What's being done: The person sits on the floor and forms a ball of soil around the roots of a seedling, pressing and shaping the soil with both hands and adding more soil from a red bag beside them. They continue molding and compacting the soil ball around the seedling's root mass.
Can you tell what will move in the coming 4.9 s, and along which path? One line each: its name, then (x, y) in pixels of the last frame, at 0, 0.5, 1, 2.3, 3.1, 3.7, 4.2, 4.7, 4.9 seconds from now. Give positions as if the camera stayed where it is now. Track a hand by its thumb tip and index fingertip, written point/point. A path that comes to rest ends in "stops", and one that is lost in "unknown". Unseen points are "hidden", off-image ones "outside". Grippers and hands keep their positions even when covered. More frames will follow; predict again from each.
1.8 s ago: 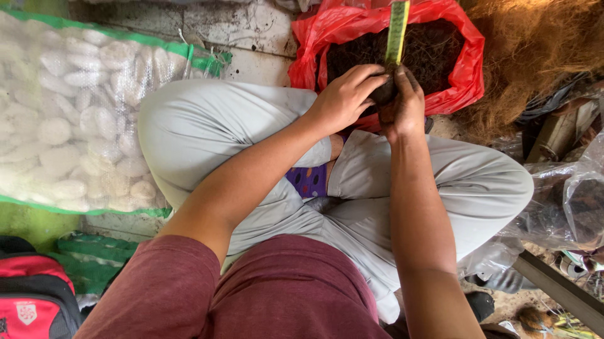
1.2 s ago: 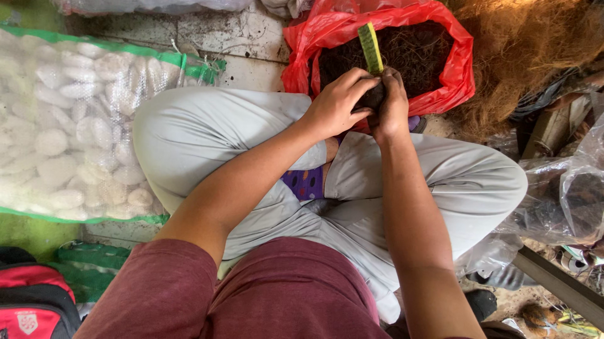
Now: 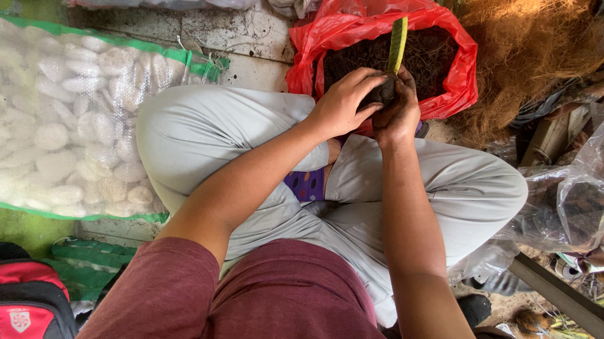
snake plant seedling in soil ball: (387, 87) (385, 86) (387, 87) (385, 74) (384, 86) (389, 97) (395, 87) (393, 92) (391, 92)
left hand: (380, 108)/(384, 77) (381, 106)/(383, 74) (375, 105)/(383, 76) (377, 100)/(377, 56) (380, 107)/(380, 75) (381, 124)/(383, 92) (382, 106)/(382, 72) (382, 114)/(384, 75) (381, 117)/(386, 76)
right hand: (400, 82)/(397, 64) (397, 79)/(404, 61) (397, 85)/(409, 62) (395, 79)/(414, 58) (395, 80)/(412, 66) (395, 82)/(393, 79) (417, 74)/(406, 70) (397, 85)/(398, 77) (394, 87)/(397, 79)

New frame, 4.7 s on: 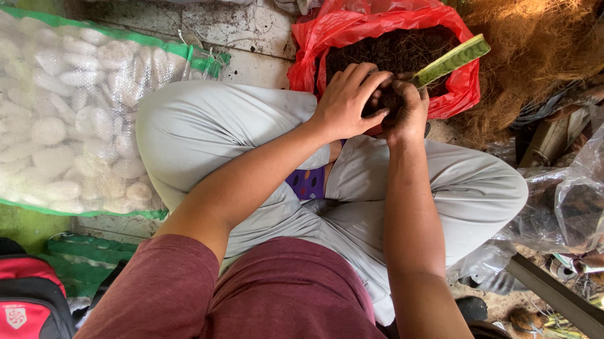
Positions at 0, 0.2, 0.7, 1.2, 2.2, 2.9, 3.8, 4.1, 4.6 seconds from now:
left hand: (384, 113)/(386, 73) (382, 116)/(388, 75) (380, 106)/(383, 69) (384, 110)/(383, 71) (381, 116)/(391, 87) (381, 114)/(389, 80) (382, 120)/(394, 86) stops
right hand: (398, 84)/(400, 76) (395, 86)/(399, 78) (396, 76)/(401, 70) (395, 82)/(392, 75) (414, 73)/(404, 68) (411, 78)/(412, 67) (412, 81)/(403, 80) (409, 78)/(394, 78) (409, 79)/(397, 78)

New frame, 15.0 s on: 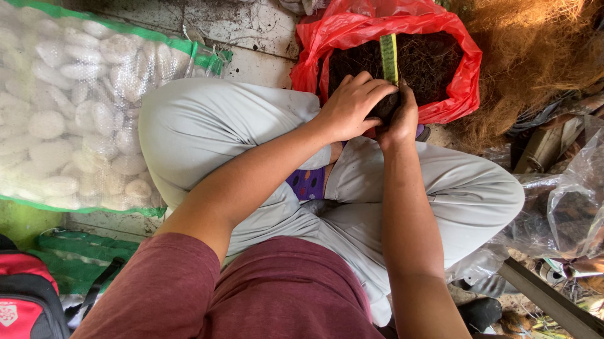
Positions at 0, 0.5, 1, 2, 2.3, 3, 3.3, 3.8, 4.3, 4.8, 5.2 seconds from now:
right hand: (405, 83)/(387, 80) (402, 83)/(384, 83) (397, 85)/(386, 84) (395, 86)/(384, 83) (395, 87)/(384, 83) (394, 86)/(382, 83) (393, 87)/(383, 84) (393, 88)/(383, 85) (402, 84)/(390, 83) stops

